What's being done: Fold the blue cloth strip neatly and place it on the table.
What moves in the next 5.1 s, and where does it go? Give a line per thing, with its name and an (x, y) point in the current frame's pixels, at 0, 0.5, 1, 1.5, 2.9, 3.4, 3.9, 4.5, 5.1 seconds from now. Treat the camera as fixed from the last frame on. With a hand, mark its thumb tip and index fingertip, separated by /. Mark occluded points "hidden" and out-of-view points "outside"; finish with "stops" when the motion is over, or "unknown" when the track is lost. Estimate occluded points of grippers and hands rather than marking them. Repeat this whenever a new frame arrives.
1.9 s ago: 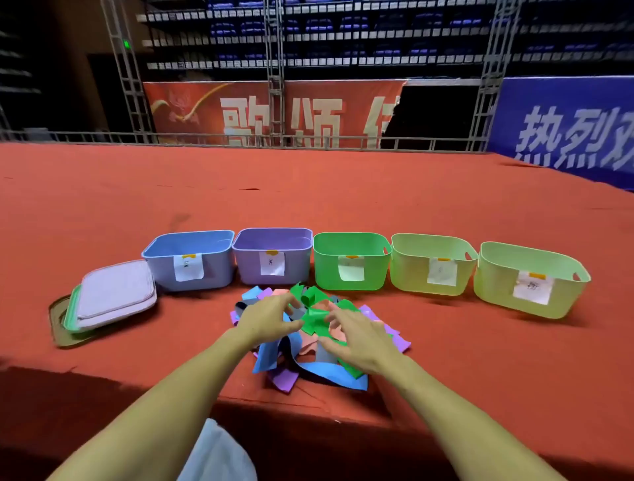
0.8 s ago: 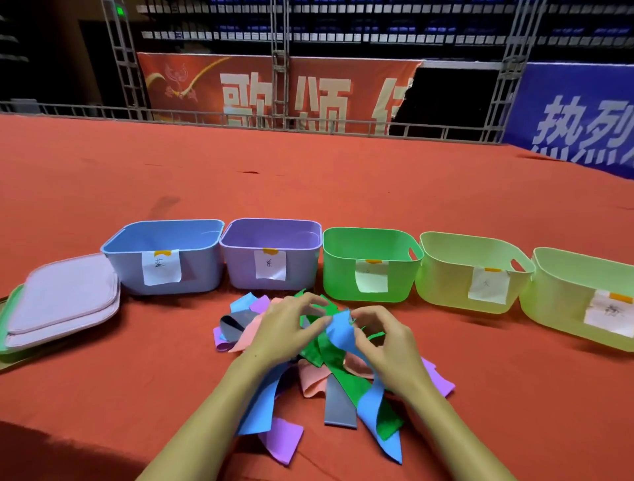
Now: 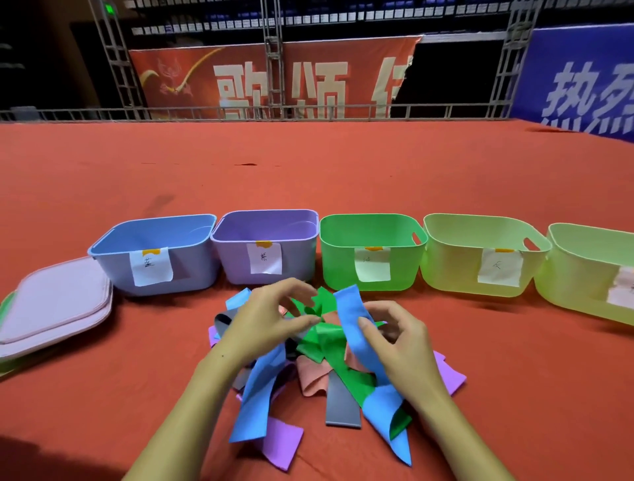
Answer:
blue cloth strip: (374, 365) (359, 365) (359, 365) (367, 368) (387, 383) (384, 378) (387, 375) (384, 371) (384, 378)
blue cloth strip: (261, 387) (256, 391) (260, 372) (321, 319) (359, 373) (354, 363) (360, 370) (357, 363) (359, 364)
left hand: (319, 320)/(315, 299) (297, 339)/(257, 338) (294, 308)/(283, 318) (320, 305)/(314, 306) (331, 281)/(330, 292) (321, 279)/(320, 274) (345, 290)/(341, 292) (345, 289)/(341, 297) (345, 285)/(336, 289)
right hand: (363, 323)/(360, 311) (355, 330)/(360, 301) (356, 328)/(358, 296) (361, 325)/(365, 290) (359, 323)/(357, 314) (370, 317)/(364, 296) (383, 308)/(389, 270) (376, 310)/(366, 289) (365, 312)/(366, 291)

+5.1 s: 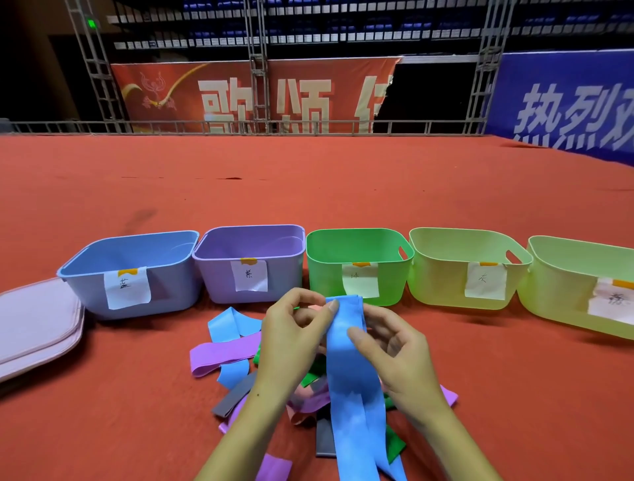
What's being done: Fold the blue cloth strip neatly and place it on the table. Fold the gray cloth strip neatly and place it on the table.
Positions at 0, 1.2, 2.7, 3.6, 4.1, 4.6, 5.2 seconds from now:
blue cloth strip: (376, 402) (514, 400) (499, 427) (491, 410) stops
blue cloth strip: (351, 389) (506, 389) (495, 421) (489, 407) stops
blue cloth strip: (233, 326) (233, 326) (233, 326) (233, 326) (233, 326) (235, 325) (290, 350)
left hand: (334, 303)/(325, 308) (477, 258)/(477, 267) (457, 326)/(438, 313) (341, 355)/(341, 354) (264, 358)/(257, 348) (242, 367)/(231, 345) (292, 321)/(285, 339)
right hand: (355, 331)/(356, 308) (468, 397)/(490, 355) (525, 479)/(557, 451) (377, 399)/(389, 393) (337, 383)/(336, 365) (330, 371)/(323, 351) (290, 351)/(288, 332)

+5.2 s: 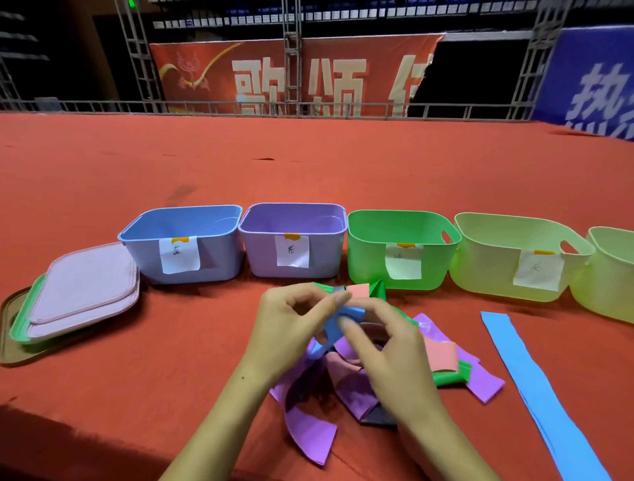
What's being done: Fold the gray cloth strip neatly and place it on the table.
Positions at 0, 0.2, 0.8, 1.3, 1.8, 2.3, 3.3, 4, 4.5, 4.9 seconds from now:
blue cloth strip: (337, 323) (361, 304) (478, 330) (529, 349) (553, 366) (541, 399) (542, 409) (550, 415) stops
left hand: (349, 293)/(339, 310) (374, 337)/(352, 313) (477, 344)/(434, 359) (548, 280)/(546, 296) (501, 267)/(500, 272) (496, 301)/(495, 299) (501, 315)/(492, 314) (498, 317)/(490, 321) (355, 301)/(352, 300) (344, 327)/(342, 299)
right hand: (343, 322)/(343, 304) (380, 299)/(378, 292) (548, 263)/(560, 250) (574, 301)/(585, 282) (587, 429)/(567, 411) (606, 480)/(577, 410) (596, 473)/(573, 423) (504, 361)/(506, 363) (421, 346)/(422, 337) (402, 334)/(394, 322)

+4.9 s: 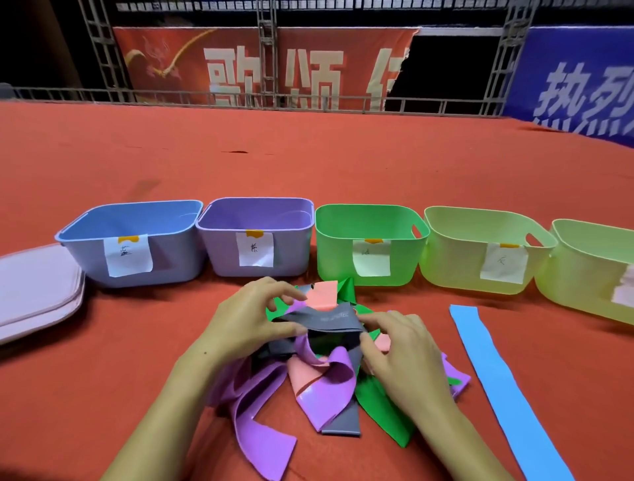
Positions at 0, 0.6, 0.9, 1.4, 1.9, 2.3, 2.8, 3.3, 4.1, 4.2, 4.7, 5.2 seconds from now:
gray cloth strip: (322, 318) (344, 288) (358, 307) (390, 320) (427, 312) (521, 345) (573, 396) (587, 410) (590, 414) stops
gray cloth strip: hidden hidden hidden (295, 320) (295, 320) (295, 320) (295, 320) (295, 320) (298, 316) (298, 316) (300, 313) (311, 295)
left hand: (305, 329)/(304, 299) (300, 282)/(292, 286) (334, 287)/(344, 283) (367, 293)/(367, 293) (391, 282)/(381, 292) (451, 301)/(458, 303) (522, 308)/(525, 310) (538, 322)/(524, 314) (362, 310)/(364, 313) (337, 308)/(334, 312) (295, 322)/(293, 310) (307, 299)/(301, 277)
right hand: (366, 335)/(359, 322) (382, 327)/(383, 310) (393, 345)/(398, 346) (393, 341)/(401, 352) (427, 338)/(436, 348) (548, 384)/(559, 399) (611, 453)/(622, 422) (621, 474)/(631, 441) (421, 354)/(424, 356) (402, 352)/(404, 352) (353, 350)/(353, 349) (348, 346)/(347, 344)

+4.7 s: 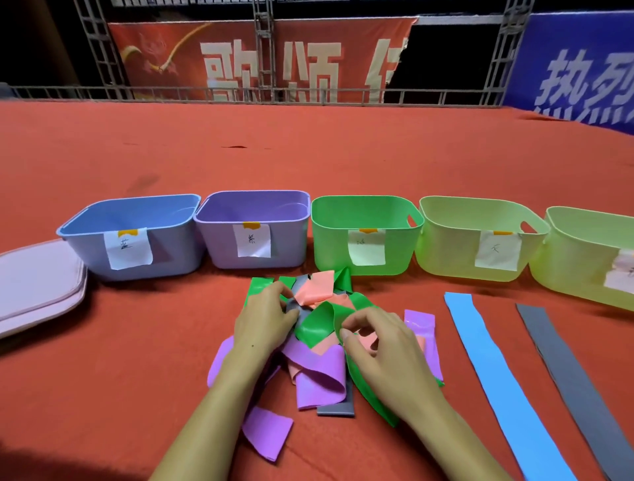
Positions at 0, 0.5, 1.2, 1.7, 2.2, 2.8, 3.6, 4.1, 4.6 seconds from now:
gray cloth strip: (297, 303) (306, 284) (354, 358) (357, 341) (388, 347) (525, 361) (573, 390) (569, 393) (576, 397)
left hand: (292, 311)/(290, 299) (303, 288)/(297, 266) (366, 340)/(373, 285) (325, 278)/(311, 256) (344, 271)/(343, 263) (475, 258)/(476, 256) (538, 304)/(539, 303) (539, 308)/(534, 305) (539, 307)/(533, 305)
right hand: (346, 335)/(347, 334) (342, 331)/(341, 329) (381, 290)/(364, 294) (365, 327)/(363, 315) (411, 403)/(404, 347) (575, 431)/(559, 365) (618, 455)/(622, 427) (622, 463)/(623, 434) (631, 469)/outside

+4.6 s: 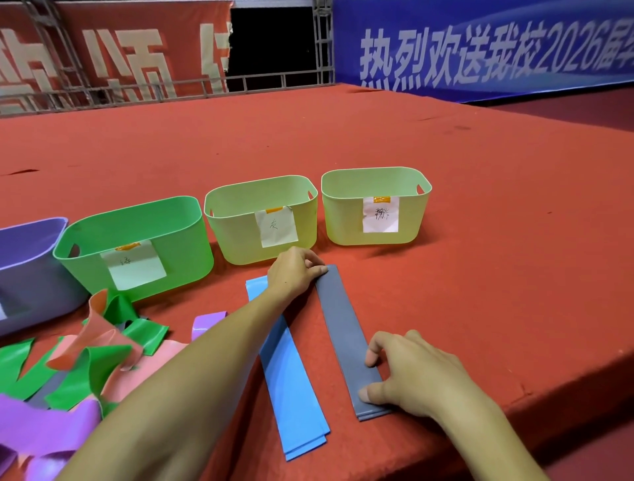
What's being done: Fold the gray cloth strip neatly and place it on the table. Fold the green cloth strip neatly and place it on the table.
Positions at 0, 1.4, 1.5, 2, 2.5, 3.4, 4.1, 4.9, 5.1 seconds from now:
gray cloth strip: (84, 476) (84, 476) (84, 476) (84, 476) (82, 464) (35, 385) outside (100, 352) (172, 332)
left hand: (325, 266)/(323, 265) (27, 365)/(29, 361) (10, 384)/(9, 375) (49, 400)/(28, 390) (62, 459)/(62, 419) (10, 382)/outside outside outside (68, 261)/(74, 265)
right hand: (359, 389)/(372, 360) (101, 376)/(107, 378) (89, 380)/(94, 382) (29, 454)/(56, 426) (78, 466)/(98, 451) (35, 357)/(49, 353) (38, 432)/(60, 389) (150, 385)/(158, 391) (227, 379)/(219, 372)

